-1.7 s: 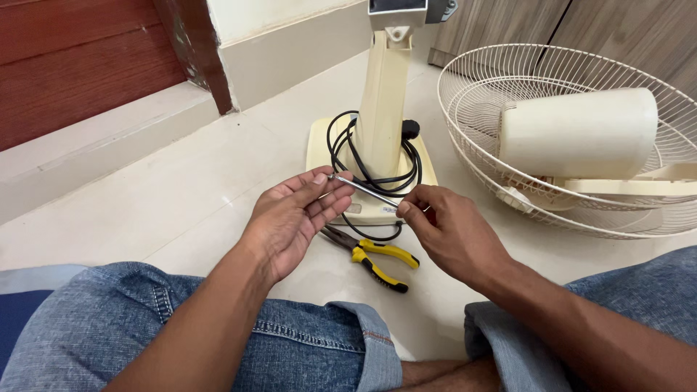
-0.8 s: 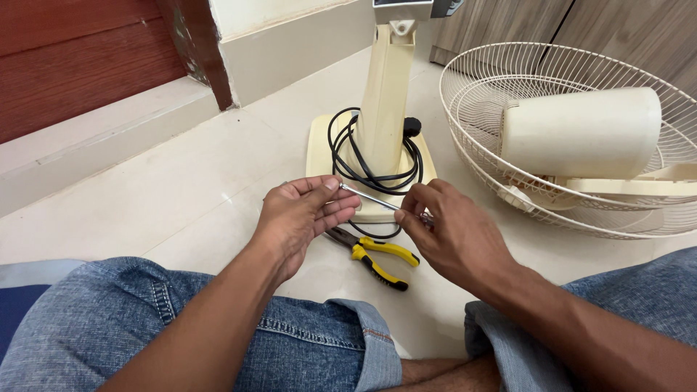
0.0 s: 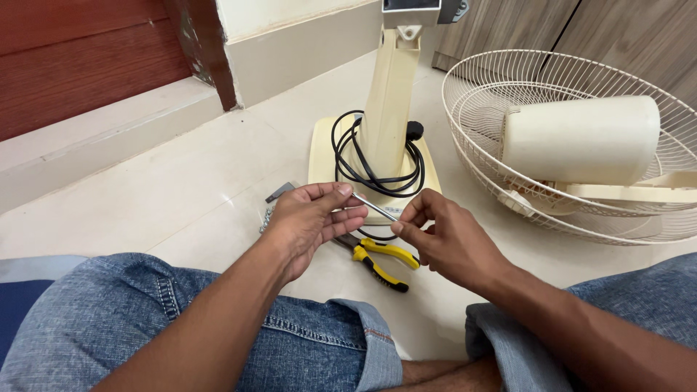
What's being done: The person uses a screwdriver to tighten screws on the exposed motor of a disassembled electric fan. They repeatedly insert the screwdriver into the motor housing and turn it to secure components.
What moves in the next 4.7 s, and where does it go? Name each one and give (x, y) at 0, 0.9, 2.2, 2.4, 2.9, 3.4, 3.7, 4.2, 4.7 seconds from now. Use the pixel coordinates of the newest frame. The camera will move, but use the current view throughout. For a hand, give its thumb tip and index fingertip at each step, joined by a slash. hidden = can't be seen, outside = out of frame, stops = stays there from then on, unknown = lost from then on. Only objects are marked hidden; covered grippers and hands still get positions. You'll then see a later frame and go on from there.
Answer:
red-handled screwdriver: (392, 219) (407, 249) (363, 168) (362, 138) (377, 123) (373, 144) (378, 143) (385, 168) (418, 179)
cream fan stand with exposed motor: (389, 103) (389, 103) (389, 103) (389, 103) (389, 103) (389, 103) (389, 103) (389, 103) (395, 53)
small silver screw: hidden hidden (349, 32) (358, 8) outside outside outside (372, 31) (404, 31)
left hand: (347, 185)/(352, 194) (347, 168)/(350, 177) (346, 41)/(355, 56) (355, 14)/(366, 31) outside outside/(364, 21) (341, 6)/(363, 35) outside outside
right hand: (391, 226)/(410, 230) (383, 226)/(393, 230) (357, 153)/(355, 61) (356, 103)/(369, 12) (375, 83)/outside (373, 112)/(389, 15) (375, 116)/(392, 31) (377, 150)/(388, 73) (416, 163)/(423, 82)

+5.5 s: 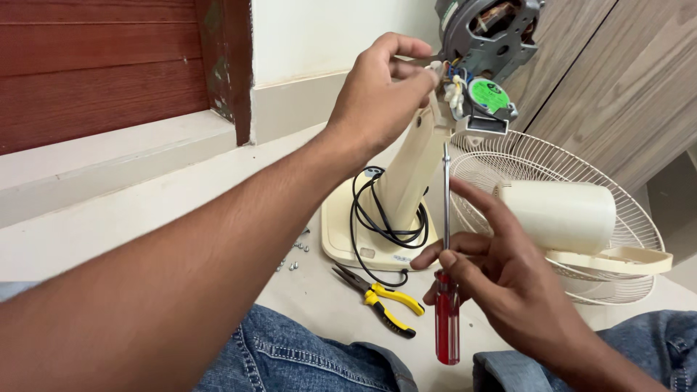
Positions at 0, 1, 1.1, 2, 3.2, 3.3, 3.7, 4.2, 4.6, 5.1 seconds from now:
red-handled screwdriver: (446, 261) (437, 171) (437, 169) (421, 189) (444, 180) (446, 180) (458, 182) (457, 182) (448, 192) (428, 258)
cream fan stand with exposed motor: (419, 152) (409, 153) (407, 151) (400, 148) (411, 155) (413, 155) (419, 170) (416, 163) (413, 166) (418, 198)
small silver screw: (446, 152) (440, 105) (440, 99) hidden hidden hidden hidden hidden hidden hidden
left hand: (430, 82)/(429, 51) (571, 135)/(505, 75) (576, 133)/(507, 71) (532, 109)/(504, 91) (449, 91)/(443, 73) (448, 87)/(442, 71) (442, 90)/(433, 89) (442, 82)/(431, 82) (441, 76)/(427, 74) (388, 160)/(381, 151)
right hand: (448, 256)/(453, 186) (435, 198)/(426, 187) (434, 189)/(423, 186) (421, 162)/(422, 147) (446, 166)/(447, 133) (449, 165)/(444, 135) (457, 159)/(445, 138) (455, 159)/(443, 147) (448, 174)/(442, 144) (422, 253)/(414, 250)

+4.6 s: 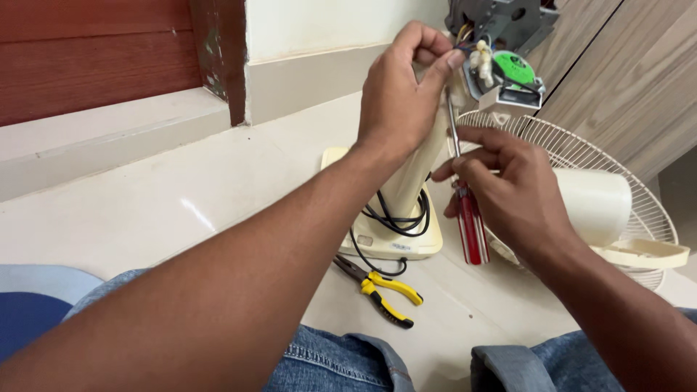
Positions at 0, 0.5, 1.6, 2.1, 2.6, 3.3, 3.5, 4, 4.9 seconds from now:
red-handled screwdriver: (461, 183) (436, 252) (412, 251) (410, 254) (411, 242) (406, 242) (406, 243) (409, 245) (409, 252)
cream fan stand with exposed motor: (425, 152) (407, 161) stops
left hand: (459, 54)/(443, 51) (397, 147)/(390, 137) (362, 277)/(364, 273) (371, 276)/(363, 261) (361, 205)/(359, 204) (363, 210)/(368, 210) (365, 211)/(368, 211) (365, 214)/(366, 217) (379, 221)/(381, 224)
right hand: (463, 163)/(457, 130) (429, 247)/(420, 244) (409, 261)/(417, 269) (408, 261)/(414, 272) (419, 245)/(417, 263) (413, 246)/(410, 260) (414, 247)/(411, 259) (413, 248)/(416, 252) (414, 256)/(412, 272)

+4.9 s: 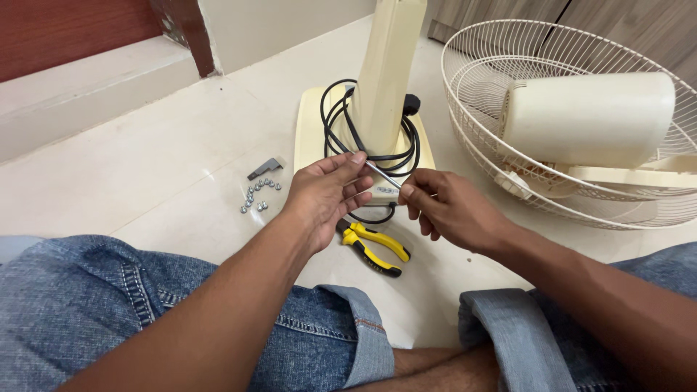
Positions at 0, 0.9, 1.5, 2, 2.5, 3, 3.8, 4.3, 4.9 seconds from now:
red-handled screwdriver: (397, 186) (422, 190) (440, 175) (449, 171) (430, 175) (406, 168) (467, 123) (457, 92) (484, 25)
cream fan stand with exposed motor: (386, 76) (386, 76) (390, 66) (411, 60) (420, 51) stops
small silver screw: hidden (409, 115) (438, 105) (453, 93) (437, 67) (425, 62) outside hidden hidden
left hand: (360, 155)/(365, 159) (389, 98)/(356, 52) (417, 74)/(379, 18) (432, 74)/(387, 16) (436, 125)/(435, 131) (421, 122)/(421, 129) (427, 26)/(429, 23) outside outside
right hand: (403, 189)/(405, 207) (413, 188)/(414, 192) (432, 178)/(434, 183) (443, 171)/(443, 172) (429, 156)/(423, 160) (398, 207)/(402, 183) (464, 172)/(462, 151) (460, 134)/(449, 124) (492, 49)/(472, 54)

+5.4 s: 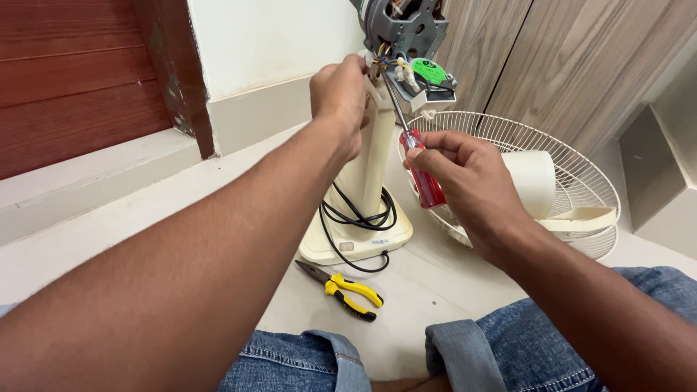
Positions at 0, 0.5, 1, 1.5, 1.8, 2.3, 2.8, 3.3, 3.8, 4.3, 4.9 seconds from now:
red-handled screwdriver: (408, 135) (410, 134) (415, 121) (412, 117) (397, 138) (402, 133) (404, 131) (406, 115) (395, 137) (405, 122) (404, 121)
left hand: (359, 62)/(367, 77) (370, 53)/(364, 68) (360, 59)/(365, 67) (399, 103)/(410, 118) (398, 117)/(402, 139) (390, 118)/(398, 152) (403, 102)/(402, 141) (389, 97)/(425, 122) (409, 107)/(397, 146) (401, 114)/(428, 136) (401, 96)/(410, 150)
right hand: (414, 153)/(406, 152) (418, 153)/(408, 150) (437, 116)/(423, 125) (439, 120)/(409, 129) (413, 135)/(384, 159) (434, 133)/(394, 159) (431, 144)/(389, 177) (438, 135)/(394, 143) (424, 146)/(390, 175) (438, 141)/(397, 155) (439, 149)/(395, 164)

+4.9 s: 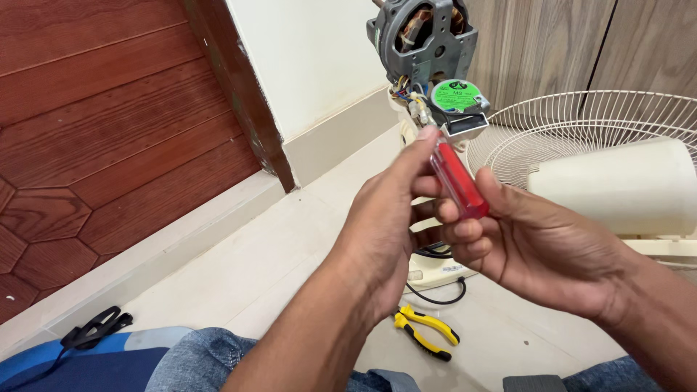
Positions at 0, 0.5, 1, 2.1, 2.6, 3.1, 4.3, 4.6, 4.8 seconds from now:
red-handled screwdriver: (440, 148) (444, 151) (438, 156) (460, 120) (458, 115) (458, 113) (451, 120) stops
left hand: (425, 127)/(449, 182) (446, 128)/(455, 170) (451, 131)/(435, 171) (443, 134)/(439, 99) (444, 140)/(441, 102) (432, 144)/(449, 105) (420, 140)/(446, 104) (414, 141)/(445, 104) (413, 144)/(443, 107)
right hand: (492, 171)/(441, 193) (491, 166)/(437, 191) (480, 177)/(440, 209) (522, 143)/(528, 166) (509, 141)/(504, 162) (512, 136)/(509, 158) (504, 119)/(470, 158) (485, 117)/(489, 150) (494, 115)/(482, 149)

